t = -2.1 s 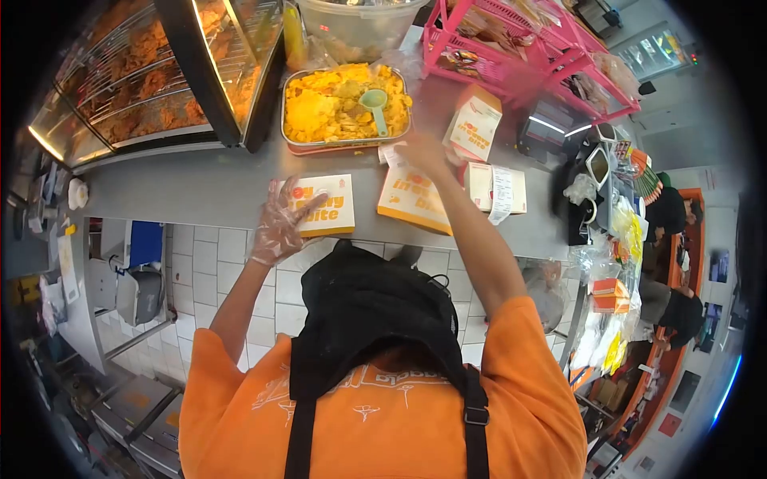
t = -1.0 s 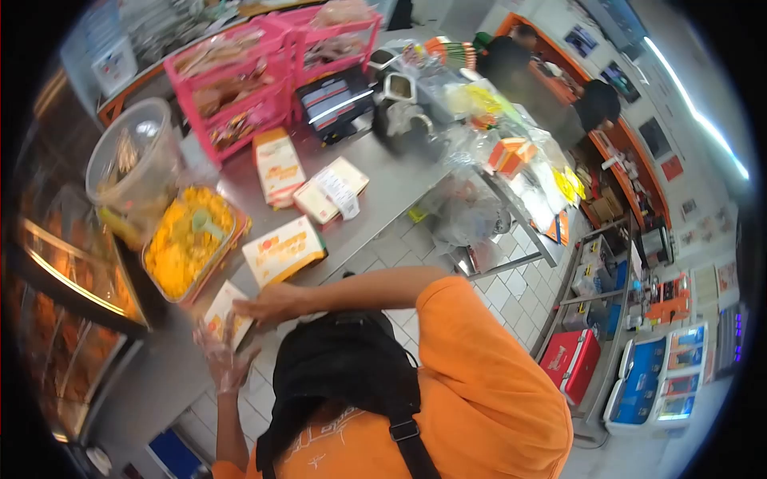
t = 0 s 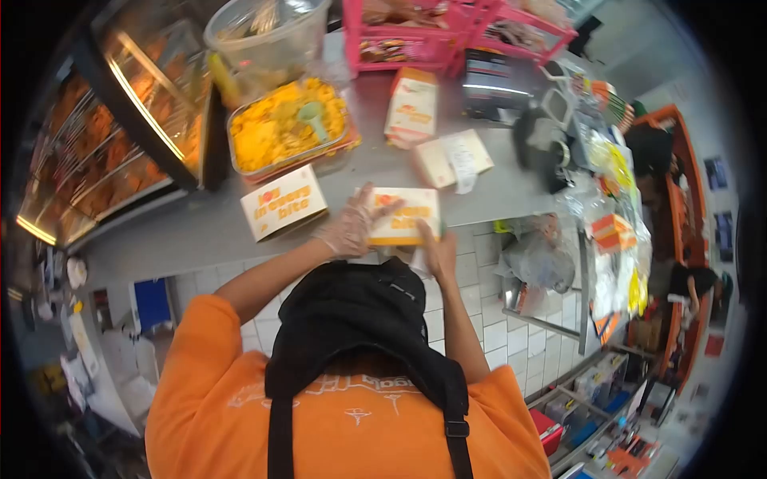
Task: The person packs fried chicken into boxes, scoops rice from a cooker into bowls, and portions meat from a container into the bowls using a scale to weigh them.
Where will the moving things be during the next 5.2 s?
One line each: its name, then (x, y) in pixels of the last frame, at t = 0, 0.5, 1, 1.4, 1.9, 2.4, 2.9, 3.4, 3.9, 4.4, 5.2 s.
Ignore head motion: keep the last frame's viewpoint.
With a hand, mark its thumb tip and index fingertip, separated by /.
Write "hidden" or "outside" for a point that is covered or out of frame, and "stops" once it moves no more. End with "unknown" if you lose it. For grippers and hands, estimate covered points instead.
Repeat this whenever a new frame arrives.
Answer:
large printed chicken box: (403, 217) (289, 187) (249, 205) (203, 221) (270, 194) (327, 187) (369, 177) stops
small printed chicken box: (284, 202) (284, 202) (284, 202) (284, 202) (284, 202) (352, 217) (381, 198) stops
white paper receipt: (418, 260) (324, 237) (285, 242) (280, 196) (303, 236) (360, 236) stops
cream and red box with receipt: (453, 159) (453, 159) (453, 159) (453, 159) (453, 159) (453, 159) (453, 159) (453, 159) (468, 164) (488, 166) (488, 166)
left hand: (380, 236)/(406, 199) (277, 238)/(252, 175) (209, 227)/(224, 209) (172, 256)/(181, 235) (245, 205)/(234, 194) (298, 188)/(293, 172) (335, 169)/(328, 153) (288, 190)/(276, 189) (501, 166)/(495, 151) (478, 223)/(455, 202) outside
right hand: (421, 224)/(428, 222) (322, 181)/(326, 174) (277, 197)/(279, 174) (284, 185)/(286, 170) (303, 226)/(333, 196) (358, 198)/(370, 191) (502, 118)/(505, 103) (492, 116)/(497, 101) (451, 184)/(448, 144) (497, 127)/(501, 113) outside

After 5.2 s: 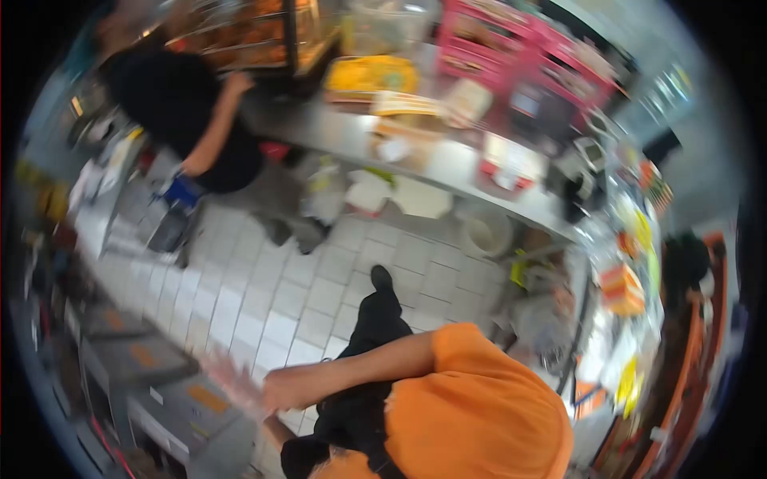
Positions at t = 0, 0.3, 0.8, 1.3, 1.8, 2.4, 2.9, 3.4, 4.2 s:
left hand: (206, 375)/(202, 352) (179, 344)/(181, 320) (137, 377)/(146, 374) (90, 283)/(97, 283) (121, 249)/(127, 249) (131, 237)/(136, 243) (114, 286)/(117, 291) (120, 306)/(124, 311) (144, 276)/(147, 278)
right hand: (278, 414)/(281, 410) (250, 333)/(247, 328) (92, 323)/(94, 324) (183, 258)/(185, 261) (214, 288)/(222, 288) (231, 176)/(236, 178) (154, 181)/(163, 187) (146, 167)/(158, 173) (221, 259)/(229, 256)

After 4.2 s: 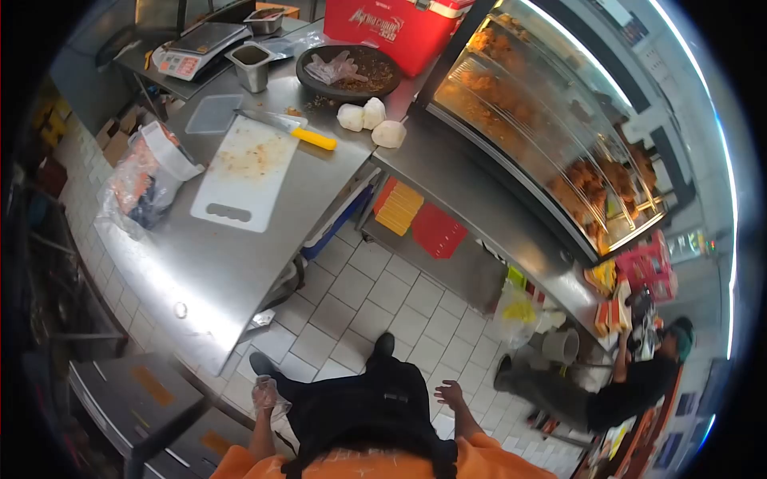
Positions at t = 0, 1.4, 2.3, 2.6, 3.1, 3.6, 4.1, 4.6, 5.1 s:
plastic sleeve of paper bowls: hidden (396, 152) (451, 198) (396, 242) (332, 250) (335, 247) (345, 250) (335, 239) (345, 244)
blue paper bowl: hidden hidden hidden hidden hidden hidden hidden (358, 220) (346, 240)
left hand: (269, 377)/(269, 376) (378, 247)/(376, 246) (386, 247)/(381, 243) (362, 237)/(354, 234) (330, 245)/(325, 239) (348, 228)/(335, 223) (346, 233)/(339, 232) (336, 266)/(327, 264) (351, 264)/(341, 260)
right hand: (439, 382)/(441, 376) (376, 112)/(374, 102) (491, 231)/(502, 230) (418, 254)/(420, 249) (361, 257)/(357, 256) (358, 225)/(353, 221) (353, 235)/(348, 234) (339, 260)/(327, 260) (349, 234)/(345, 230)

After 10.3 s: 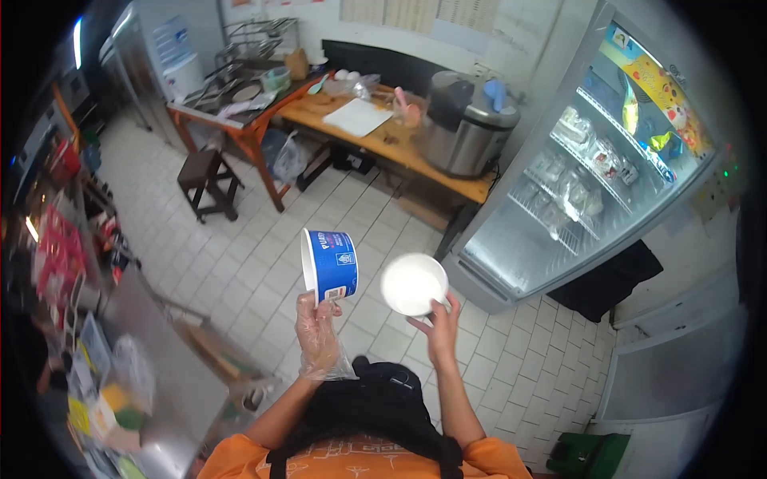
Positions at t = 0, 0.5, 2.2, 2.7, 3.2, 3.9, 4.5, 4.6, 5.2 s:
blue paper bowl: (330, 265) (346, 158) (351, 120) stops
blue paper bowl: (415, 284) (387, 156) (387, 127) stops
blue rice scoop: (494, 92) (494, 92) hidden hidden hidden (463, 96) (388, 125) (386, 120) (472, 114)
rice cooker lid: (471, 102) (471, 102) hidden hidden hidden (522, 71) stops
left hand: (323, 302)/(326, 299) (352, 159)/(350, 161) unknown
right hand: (436, 302)/(441, 294) (397, 159)/(393, 162) unknown

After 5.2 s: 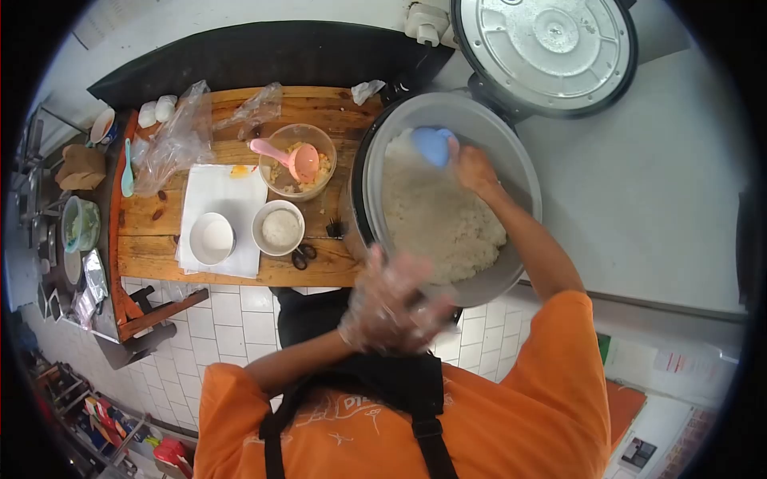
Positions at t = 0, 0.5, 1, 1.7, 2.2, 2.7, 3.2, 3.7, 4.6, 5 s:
blue rice scoop: (433, 146) (410, 224) (491, 258) (443, 241) (214, 235) (334, 213) (681, 54) (660, 134) (565, 274) (484, 178)
rice cooker lid: (545, 46) (545, 46) (545, 46) (545, 46) (545, 46) (545, 46) (545, 46) (543, 41) (450, 192) (450, 192)
left hand: (438, 305)/(422, 255) (437, 308)/(431, 268) (512, 259)/(511, 217) (365, 133)/(371, 88) (194, 252)/(189, 241) (224, 243)/(224, 235) (226, 240)/(221, 240) (267, 250)/(263, 232) (298, 257)/(301, 229) (279, 257)/(266, 227)
right hand: (458, 141)/(465, 159) (422, 215)/(453, 238) (483, 241)/(502, 270) (436, 266)/(417, 296) (216, 246)/(228, 242) (353, 256)/(342, 258) (676, 78)/(662, 77) (610, 6)/(621, 22) (534, 295)/(547, 284) (574, 227)/(582, 224)

